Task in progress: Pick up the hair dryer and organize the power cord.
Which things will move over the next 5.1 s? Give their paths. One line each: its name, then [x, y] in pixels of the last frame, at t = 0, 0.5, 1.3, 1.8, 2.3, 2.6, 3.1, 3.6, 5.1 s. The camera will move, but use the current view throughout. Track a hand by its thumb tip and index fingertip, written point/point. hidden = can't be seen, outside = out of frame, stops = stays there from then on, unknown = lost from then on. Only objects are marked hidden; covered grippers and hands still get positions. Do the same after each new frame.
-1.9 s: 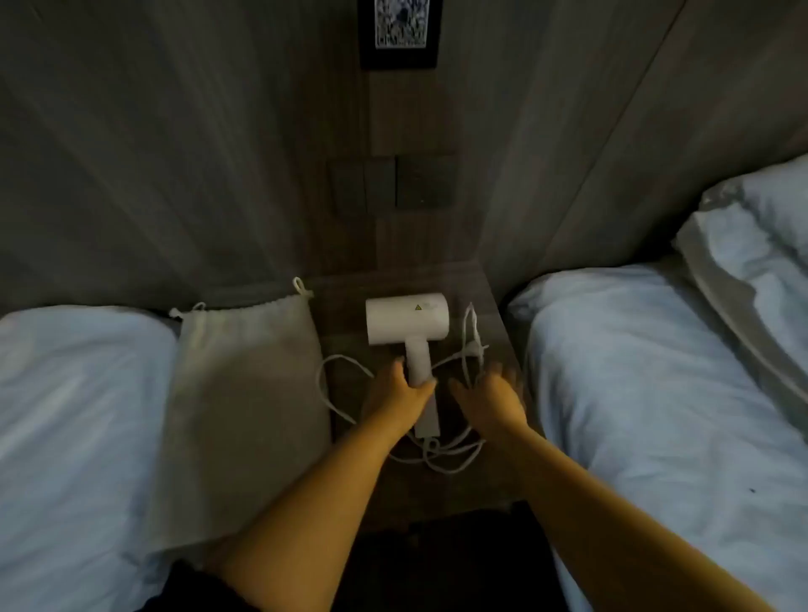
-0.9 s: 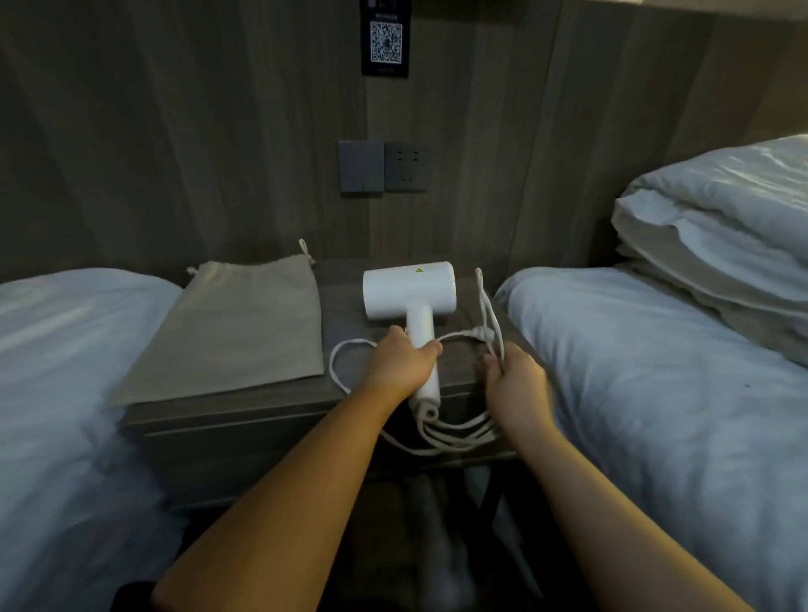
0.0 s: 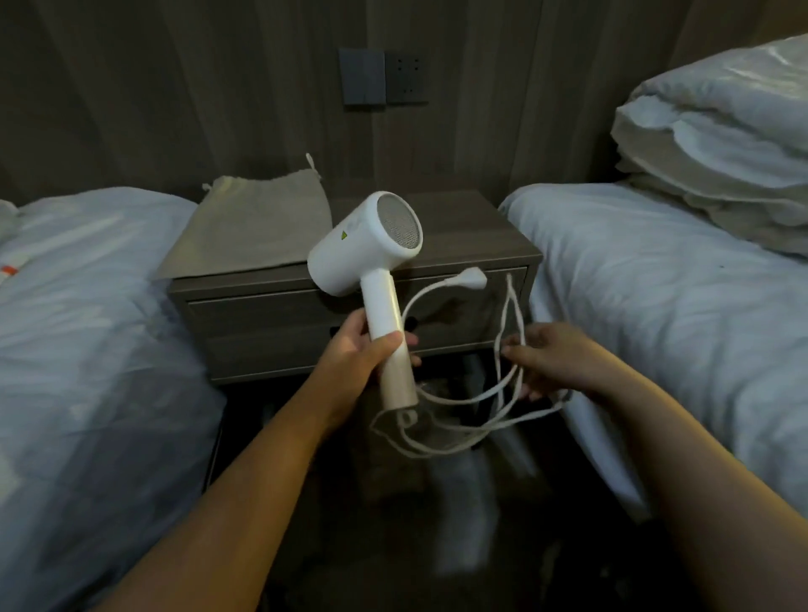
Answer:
white hair dryer with power cord: [374, 265] [419, 276] [397, 246] [344, 221] [387, 258] [416, 280] [407, 278] [363, 252] [368, 239]
left hand: [400, 330]/[392, 299] [411, 346]/[417, 313] [412, 323]/[409, 288] [377, 301]/[362, 263] [412, 339]/[393, 286] [431, 360]/[423, 311] [408, 353]/[409, 305] [390, 326]/[375, 286] [396, 318]/[379, 274]
right hand: [502, 346]/[501, 353] [431, 348]/[416, 330] [443, 402]/[428, 393] [450, 456]/[464, 464] [485, 323]/[484, 325] [461, 314]/[464, 317] [450, 338]/[460, 356] [469, 320]/[466, 316] [432, 358]/[436, 341]

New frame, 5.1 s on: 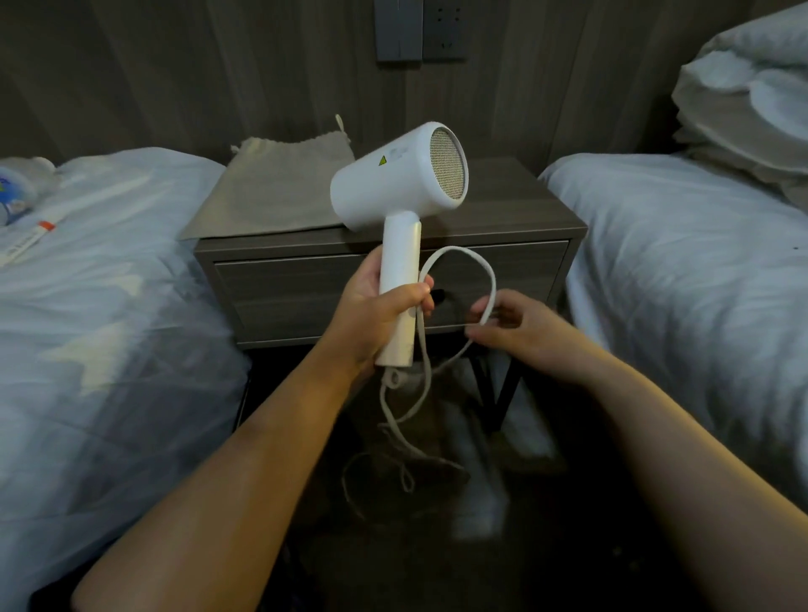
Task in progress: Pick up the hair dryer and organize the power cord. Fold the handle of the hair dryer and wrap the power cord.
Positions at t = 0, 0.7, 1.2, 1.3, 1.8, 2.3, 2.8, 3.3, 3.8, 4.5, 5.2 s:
white hair dryer with power cord: [401, 202] [384, 192] [483, 255] [490, 262] [537, 252] [446, 345] [420, 325] [423, 326] [417, 301] [478, 335] [474, 359]
left hand: [427, 289]/[411, 241] [409, 271]/[390, 224] [454, 332]/[446, 293] [460, 335]/[451, 293] [435, 339]/[429, 341] [459, 324]/[452, 284] [417, 285]/[414, 274] [419, 283]/[418, 279] [401, 257]/[398, 259] [450, 339]/[429, 259] [454, 398]/[452, 335]
right hand: [462, 333]/[468, 315] [505, 318]/[509, 311] [476, 288]/[456, 287] [481, 288]/[457, 287] [521, 262]/[520, 263] [462, 365]/[453, 350] [457, 326]/[496, 355] [463, 318]/[490, 360] [476, 280]/[483, 329] [488, 297]/[516, 319] [484, 313]/[493, 301]

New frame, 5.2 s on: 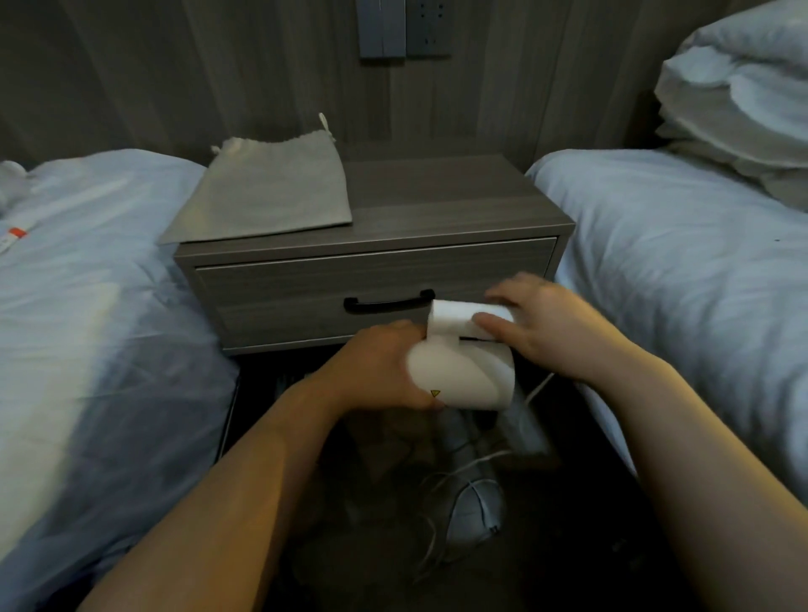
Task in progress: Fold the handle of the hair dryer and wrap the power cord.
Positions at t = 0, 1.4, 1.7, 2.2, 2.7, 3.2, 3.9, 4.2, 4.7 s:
white hair dryer with power cord: [465, 360] [426, 265] [431, 281] [443, 330] [441, 341] [440, 345] [461, 336] [431, 288] [423, 275]
left hand: [445, 400]/[441, 335] [428, 302]/[400, 271] [428, 330]/[403, 276] [421, 372]/[417, 310] [414, 381]/[419, 319] [404, 384]/[420, 322] [427, 380]/[447, 336] [416, 332]/[416, 296] [418, 311]/[399, 275]
right hand: [473, 313]/[482, 301] [487, 353]/[461, 346] [482, 340]/[442, 341] [471, 338]/[484, 325] [483, 264]/[477, 251] [500, 290]/[486, 294] [470, 313]/[460, 308] [448, 333]/[442, 347] [446, 341]/[462, 362]

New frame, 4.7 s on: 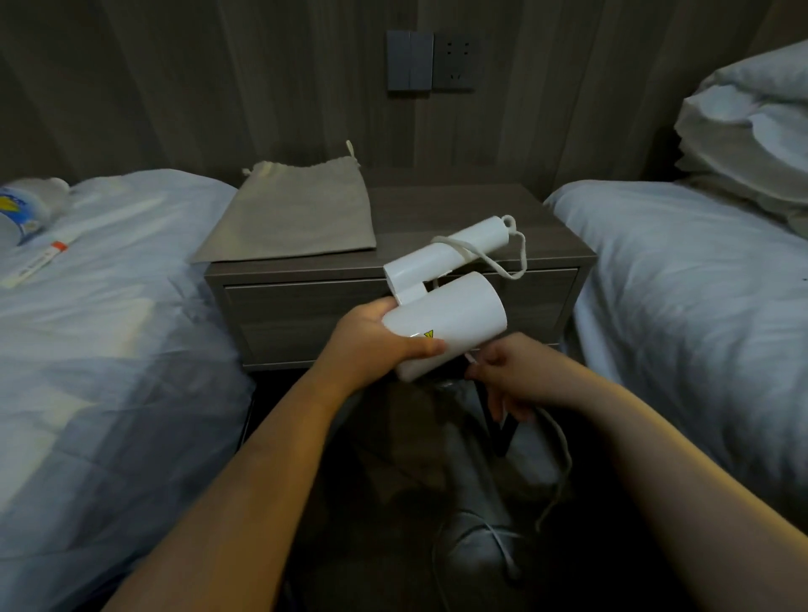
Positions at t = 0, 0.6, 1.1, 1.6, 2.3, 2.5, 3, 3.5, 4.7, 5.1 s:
white hair dryer with power cord: [446, 303] [445, 310] [460, 357] [471, 376] [482, 336] [460, 303] [459, 302] [459, 304] [444, 300] [453, 349]
left hand: [441, 338]/[422, 301] [434, 358]/[410, 299] [442, 392]/[442, 335] [435, 407]/[450, 343] [449, 388]/[459, 350] [446, 343]/[448, 319] [449, 329]/[445, 313] [447, 319]/[447, 316] [443, 345]/[409, 284] [446, 386]/[433, 330]
right hand: [467, 369]/[482, 391] [500, 380]/[465, 382] [481, 353]/[476, 343] [494, 328]/[523, 322] [500, 333]/[492, 323] [495, 338]/[488, 340] [482, 306]/[464, 315] [452, 320]/[450, 337] [485, 392]/[486, 404] [495, 348]/[463, 341]

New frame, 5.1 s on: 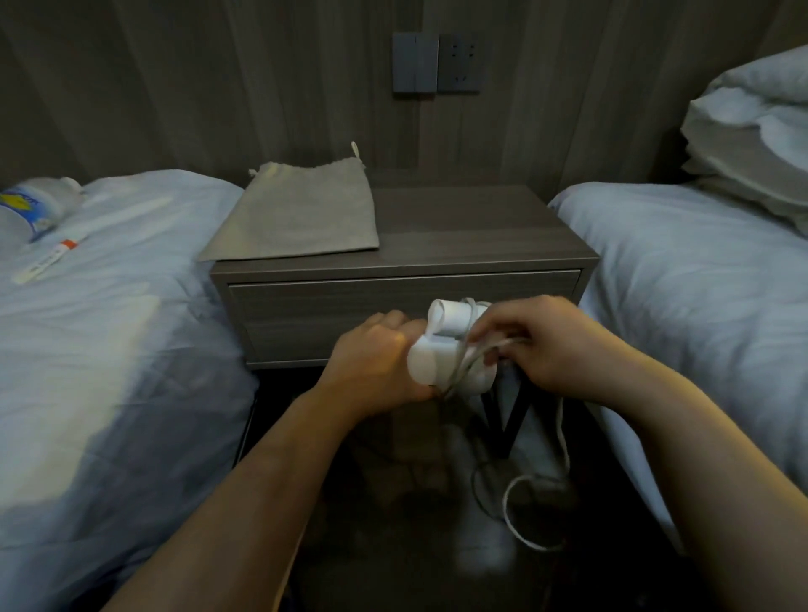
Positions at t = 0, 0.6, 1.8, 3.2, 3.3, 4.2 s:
white hair dryer with power cord: [453, 348] [473, 377] [480, 330] [478, 311] [474, 312] [452, 299]
left hand: [446, 385]/[434, 330] [446, 409]/[455, 345] [451, 365]/[465, 336] [423, 299]/[420, 279] [420, 294]/[419, 276] [456, 321]/[399, 253]
right hand: [495, 348]/[463, 340] [495, 347]/[491, 337] [496, 330]/[491, 325] [507, 293]/[482, 311] [502, 294]/[479, 312] [493, 280]/[471, 334]

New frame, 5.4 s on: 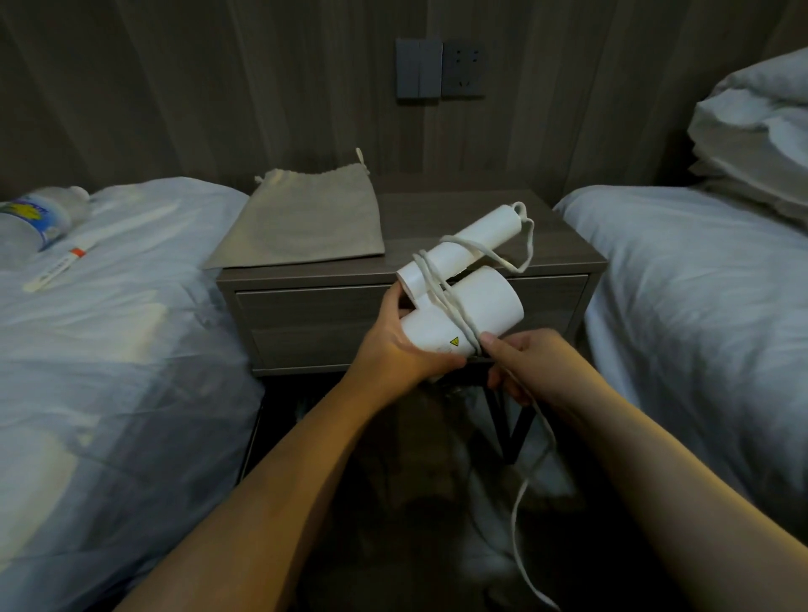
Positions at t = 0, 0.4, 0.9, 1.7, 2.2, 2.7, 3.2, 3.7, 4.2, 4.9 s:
white hair dryer with power cord: [461, 297] [457, 298] [447, 312] [470, 391] [467, 411] [474, 404] [476, 327] [470, 314] [470, 329] [466, 313]
left hand: [463, 363]/[417, 276] [460, 355]/[413, 268] [433, 357]/[417, 268] [434, 422]/[466, 353] [423, 439]/[459, 376] [427, 443]/[465, 377] [441, 370]/[461, 329] [470, 349]/[455, 313] [448, 324]/[460, 334] [461, 336]/[448, 308]
right hand: [477, 332]/[489, 379] [471, 339]/[484, 381] [494, 381]/[483, 389] [511, 335]/[507, 328] [503, 354]/[543, 345] [514, 338]/[513, 344] [523, 346]/[493, 315] [495, 309]/[458, 326] [478, 334]/[457, 340] [501, 328]/[506, 370]

